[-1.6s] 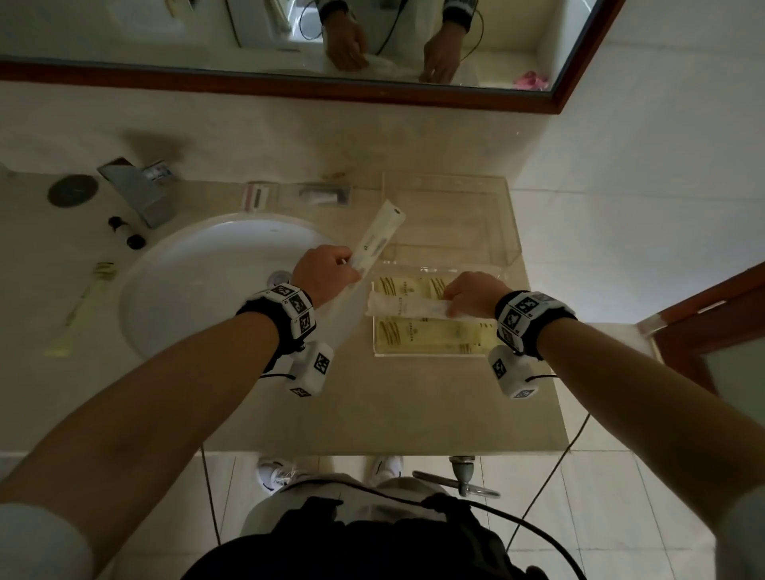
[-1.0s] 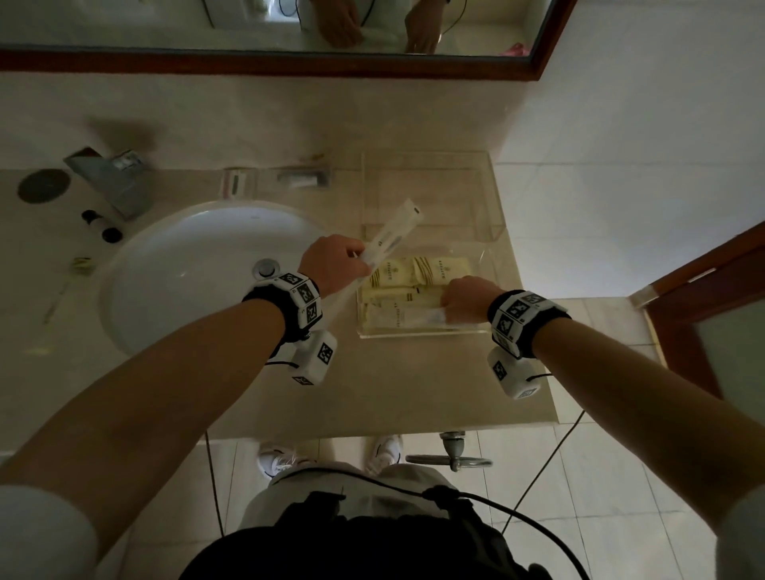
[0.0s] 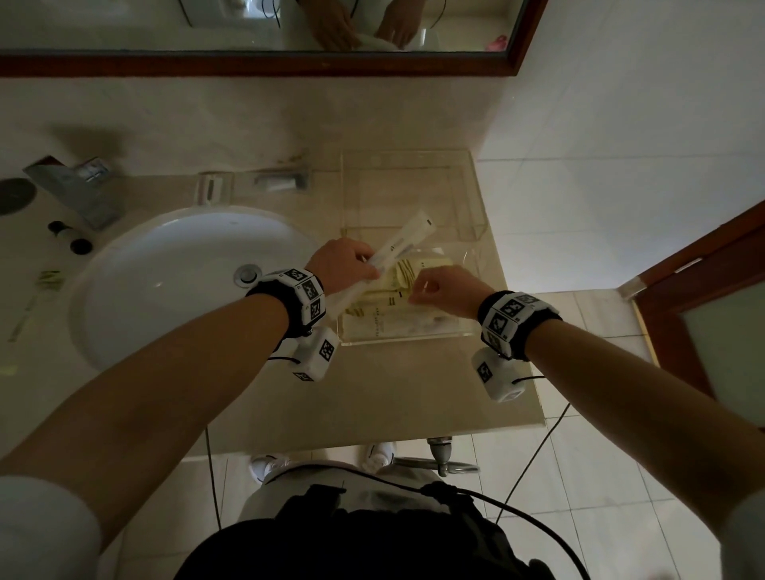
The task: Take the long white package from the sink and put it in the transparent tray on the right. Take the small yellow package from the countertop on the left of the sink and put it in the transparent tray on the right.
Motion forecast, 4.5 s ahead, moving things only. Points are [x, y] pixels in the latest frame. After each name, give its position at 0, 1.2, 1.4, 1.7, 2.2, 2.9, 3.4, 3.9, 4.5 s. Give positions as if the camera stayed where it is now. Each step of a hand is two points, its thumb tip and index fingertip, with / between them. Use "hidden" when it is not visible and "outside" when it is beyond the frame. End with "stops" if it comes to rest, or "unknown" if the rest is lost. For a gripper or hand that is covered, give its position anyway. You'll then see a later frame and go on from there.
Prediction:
long white package: [373, 267] [402, 300] [402, 301] [401, 303] [402, 305] [402, 306] [401, 306] [396, 305] hidden
left hand: [381, 273]/[379, 269] [373, 293]/[387, 290] [381, 302]/[391, 292] [379, 319]/[392, 297] [375, 326]/[389, 305] [373, 328]/[382, 308] [375, 322]/[379, 309] [359, 290]/[359, 269] [214, 259]/[211, 231]
right hand: [410, 296]/[416, 295] [438, 293]/[435, 280] [431, 303]/[427, 287] [430, 320]/[421, 294] [430, 324]/[419, 300] [425, 320]/[418, 300] [424, 318]/[418, 300] [398, 291]/[392, 264] [263, 258]/[266, 227]

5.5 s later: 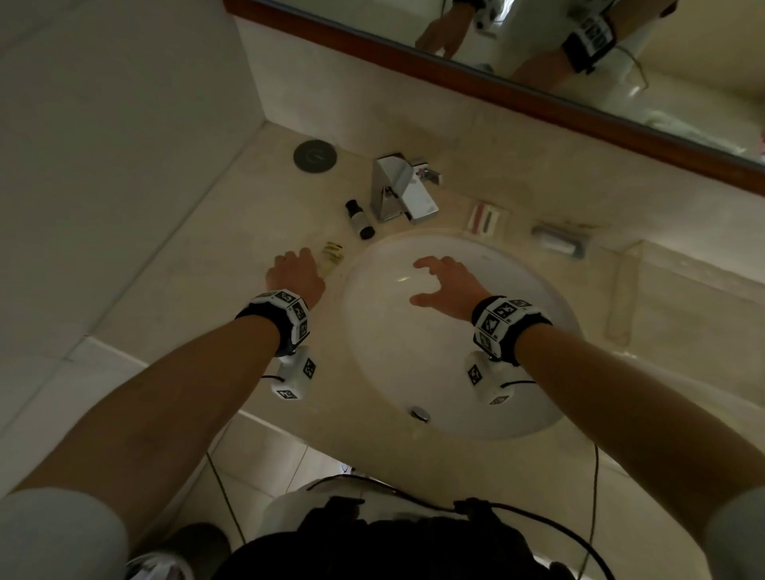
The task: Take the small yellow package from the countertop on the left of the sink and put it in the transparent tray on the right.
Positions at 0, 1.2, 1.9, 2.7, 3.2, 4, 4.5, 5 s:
small yellow package: [320, 267] [394, 311] [462, 320] [561, 342] [638, 383] [685, 424] stops
left hand: [318, 277]/[304, 260] [388, 314]/[388, 305] [442, 319]/[437, 318] [532, 323]/[538, 320] [596, 355]/[609, 359] [642, 398]/[653, 394] [647, 443]/[649, 414] [631, 456]/[648, 412]
right hand: [411, 299]/[416, 266] [417, 305]/[418, 309] [499, 317]/[492, 316] [600, 342]/[583, 341] [699, 395]/[664, 378] [724, 443]/[713, 418] [704, 460]/[689, 429] [692, 481]/[689, 430]

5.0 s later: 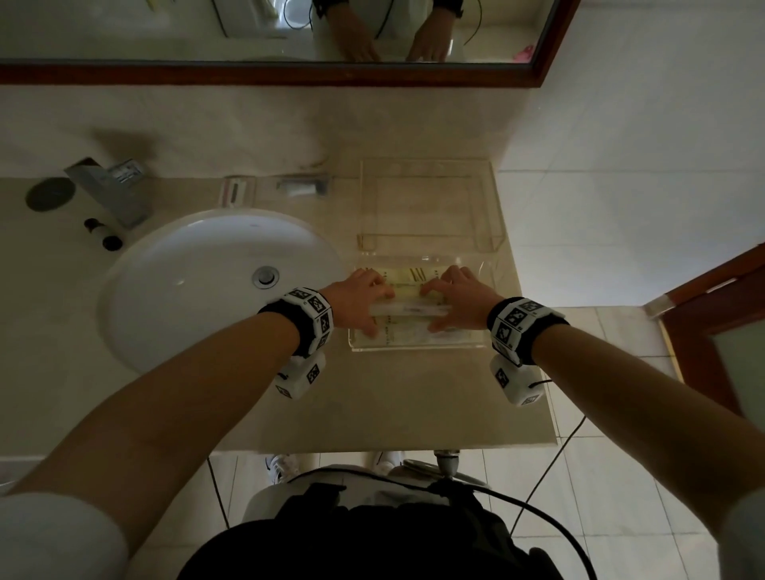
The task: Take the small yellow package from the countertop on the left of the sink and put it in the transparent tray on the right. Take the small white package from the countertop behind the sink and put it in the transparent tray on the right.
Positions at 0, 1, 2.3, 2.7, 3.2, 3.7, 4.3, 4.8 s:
small white package with red marking: [237, 191] [237, 191] [237, 191] [237, 191] [239, 189] [245, 191] [250, 192] [256, 193]
small translucent package with grey and white contents: [301, 187] [301, 187] [301, 187] [301, 187] [296, 184] [300, 198] [299, 202] [301, 166]
left hand: [379, 332]/[391, 292] [374, 329]/[385, 308] [227, 238]/[216, 205] [236, 222]/[229, 191] [242, 223]/[242, 190] [243, 217]/[246, 193] [227, 193]/[230, 192] [243, 181]/[243, 185]
right hand: [427, 329]/[423, 291] [427, 328]/[428, 307] [267, 239]/[278, 209] [281, 219]/[294, 182] [288, 215]/[296, 178] [292, 211]/[296, 191] [291, 205]/[301, 202] [295, 174]/[308, 169]

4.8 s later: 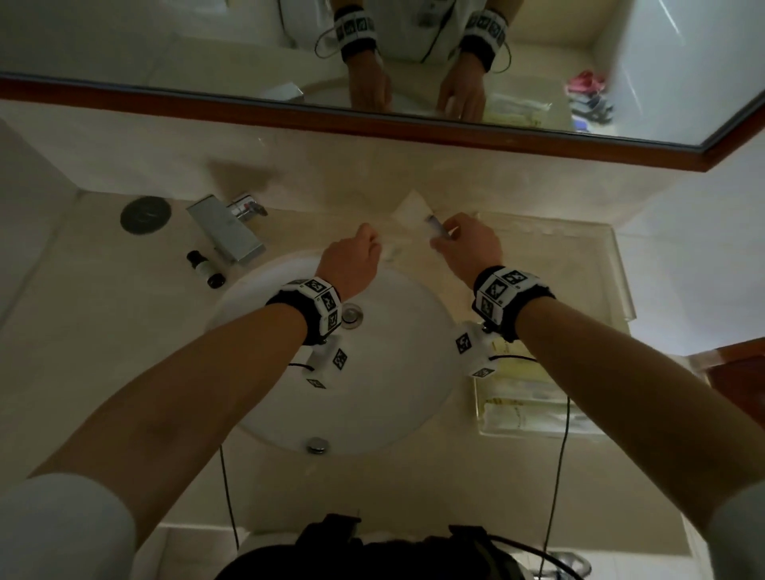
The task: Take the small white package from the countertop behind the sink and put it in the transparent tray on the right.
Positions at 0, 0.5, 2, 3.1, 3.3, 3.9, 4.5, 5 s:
small white package with red marking: [379, 248] [447, 283] [515, 331] [514, 361] [513, 360] [516, 359] [515, 356] [507, 357]
small translucent package with grey and white contents: [430, 224] [510, 293] [551, 343] [563, 353] [563, 354] [557, 354] [562, 353] [564, 352]
left hand: [377, 239]/[370, 240] [438, 272]/[431, 273] [517, 313]/[511, 318] [514, 368]/[527, 345] [513, 366]/[523, 345] [516, 363]/[518, 348] [516, 368]/[516, 344] [517, 350]/[515, 311]
right hand: [433, 237]/[442, 231] [521, 310]/[526, 300] [559, 347]/[562, 340] [562, 356]/[549, 337] [562, 356]/[546, 339] [555, 364]/[532, 338] [562, 357]/[548, 331] [557, 350]/[555, 310]

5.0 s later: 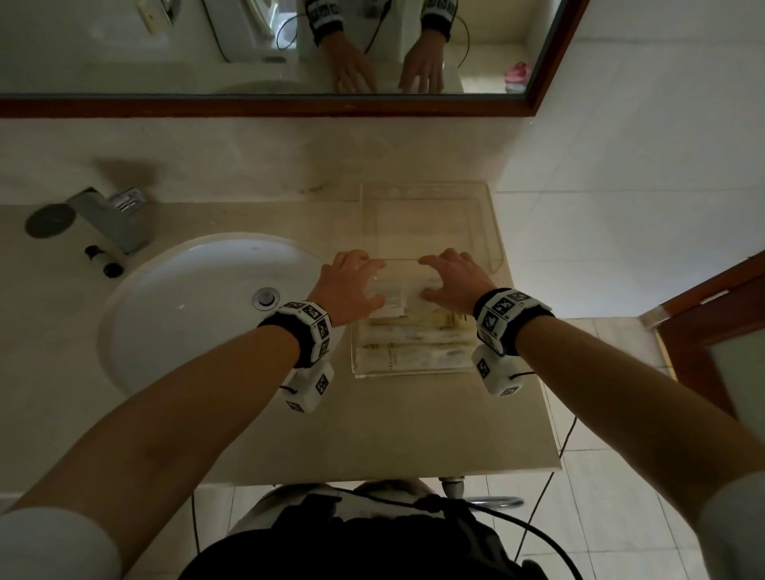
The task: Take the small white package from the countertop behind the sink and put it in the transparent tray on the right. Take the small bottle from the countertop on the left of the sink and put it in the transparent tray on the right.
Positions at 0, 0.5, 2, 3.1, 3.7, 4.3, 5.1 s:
small dark bottle with white label: [104, 262] [104, 262] [104, 262] [108, 273] [135, 307] [188, 302] [287, 284]
left hand: [383, 295]/[382, 261] [301, 278]/[294, 246] [89, 282]/[68, 255] [115, 282]/[100, 252] [138, 320]/[130, 282] [177, 311]/[182, 282] [279, 292]/[274, 289]
right hand: [420, 291]/[421, 257] [333, 283]/[339, 243] [127, 302]/[141, 267] [154, 287]/[165, 263] [123, 301]/[145, 315] [169, 298]/[188, 307] [281, 284]/[291, 290]

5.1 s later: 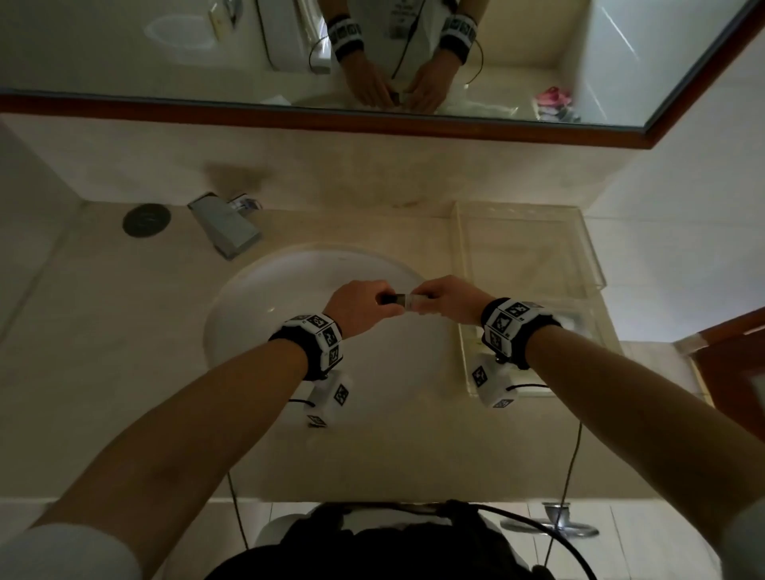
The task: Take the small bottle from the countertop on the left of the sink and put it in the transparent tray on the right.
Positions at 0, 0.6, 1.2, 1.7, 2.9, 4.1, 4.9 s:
small dark bottle with white label: [408, 300] [509, 318] [594, 330] [590, 341] hidden hidden [599, 343]
left hand: [403, 307]/[391, 304] [502, 323]/[491, 316] [544, 342]/[543, 312] [535, 361]/[540, 320] [529, 387]/[534, 331] [516, 385]/[530, 324] [471, 323]/[458, 324]
right hand: [409, 301]/[411, 306] [513, 321]/[510, 324] [593, 330]/[610, 349] [590, 344]/[596, 321] [568, 361]/[563, 316] [560, 381]/[554, 313] [605, 335]/[617, 340]

